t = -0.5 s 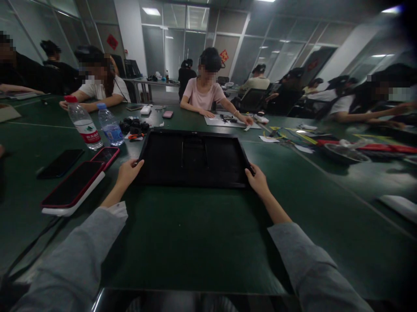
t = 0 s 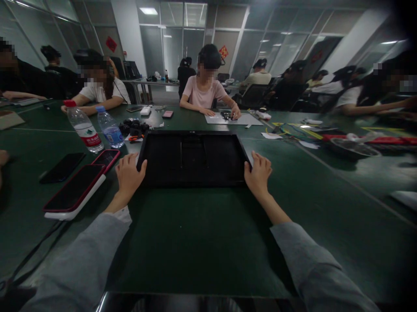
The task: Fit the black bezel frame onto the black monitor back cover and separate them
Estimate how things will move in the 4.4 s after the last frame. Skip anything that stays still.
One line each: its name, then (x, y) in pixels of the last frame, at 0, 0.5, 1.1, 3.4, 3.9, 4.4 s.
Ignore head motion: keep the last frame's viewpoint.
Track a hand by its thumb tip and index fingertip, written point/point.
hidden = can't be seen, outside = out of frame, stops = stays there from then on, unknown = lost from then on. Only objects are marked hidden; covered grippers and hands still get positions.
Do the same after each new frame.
black bezel frame: (194, 159) (195, 159) (193, 160) hidden hidden (200, 146)
black monitor back cover: (194, 160) (195, 159) (194, 161) (304, 162) stops
left hand: (158, 162)/(151, 154) (178, 172)/(174, 159) (154, 163)/(153, 159) unknown
right hand: (257, 164)/(261, 153) (232, 171)/(237, 155) (258, 166)/(261, 159) unknown

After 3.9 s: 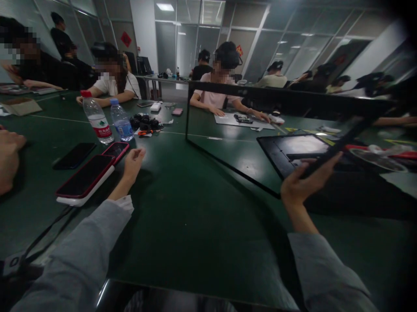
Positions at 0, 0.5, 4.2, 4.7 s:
black bezel frame: hidden (211, 144) (201, 153) (203, 133)
black monitor back cover: (323, 172) (323, 172) (323, 172) (289, 163)
left hand: (155, 151)/(154, 153) (163, 150)/(162, 156) (177, 171)/(170, 170) (174, 161)/(168, 163)

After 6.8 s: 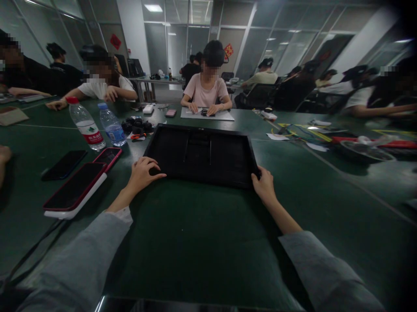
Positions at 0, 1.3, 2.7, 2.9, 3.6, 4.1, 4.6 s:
left hand: (175, 173)/(170, 169) (155, 162)/(151, 158) (157, 160)/(155, 155) stops
right hand: (265, 175)/(266, 167) (261, 167)/(260, 159) (260, 165)/(264, 160) (258, 166)/(263, 160) (261, 168)/(261, 161) (260, 169)/(261, 160) (262, 170)/(266, 160)

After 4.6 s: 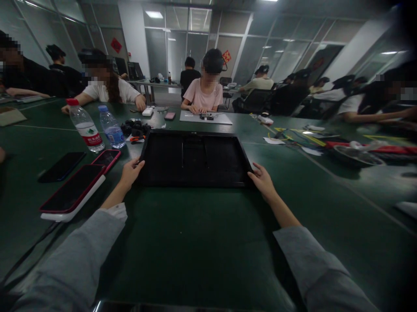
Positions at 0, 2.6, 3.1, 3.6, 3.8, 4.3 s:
black bezel frame: (194, 159) (331, 147) (254, 136) (198, 151) (194, 158) (195, 165)
black monitor back cover: (194, 159) (312, 172) stops
left hand: (157, 162)/(156, 158) (161, 165)/(160, 161) (159, 158)/(151, 150) (152, 157)/(150, 157) (155, 165)/(155, 164) (155, 168)/(154, 165)
right hand: (259, 173)/(263, 163) (349, 181)/(390, 174) (300, 164)/(324, 151) (261, 171)/(270, 159) (258, 174)/(259, 167) (259, 176)/(257, 168)

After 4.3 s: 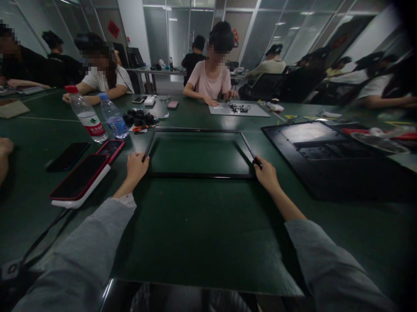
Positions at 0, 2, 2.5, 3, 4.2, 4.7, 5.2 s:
black bezel frame: (199, 154) (208, 137) (203, 109) (207, 103) (204, 146) stops
black monitor back cover: (326, 159) (326, 159) hidden hidden (203, 149) stops
left hand: (159, 158)/(158, 155) (177, 161)/(169, 160) (170, 152)/(163, 153) (170, 152)/(162, 153) (182, 175)/(173, 169) (173, 158)/(166, 149) (164, 155)/(161, 153)

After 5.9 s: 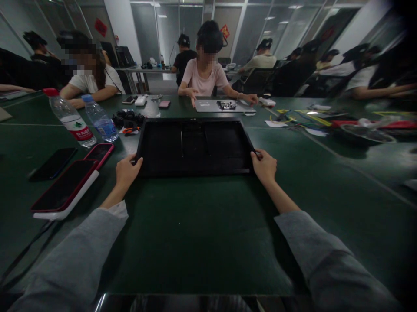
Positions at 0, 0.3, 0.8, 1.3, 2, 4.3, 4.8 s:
black bezel frame: (194, 148) (194, 149) (196, 153) (197, 154) (202, 162) (328, 123) (234, 122)
black monitor back cover: (194, 149) (194, 150) (196, 154) (197, 155) (202, 162) (323, 154) (323, 154)
left hand: (154, 159)/(151, 156) (153, 156)/(151, 155) (151, 156)/(148, 158) (152, 157)/(149, 159) (156, 159)/(152, 165) (153, 156)/(156, 165) (153, 152)/(138, 142)
right hand: (264, 153)/(265, 151) (260, 152)/(262, 148) (263, 158)/(265, 156) (264, 161)/(266, 150) (269, 158)/(271, 151) (348, 153)/(384, 149) (302, 150)/(331, 132)

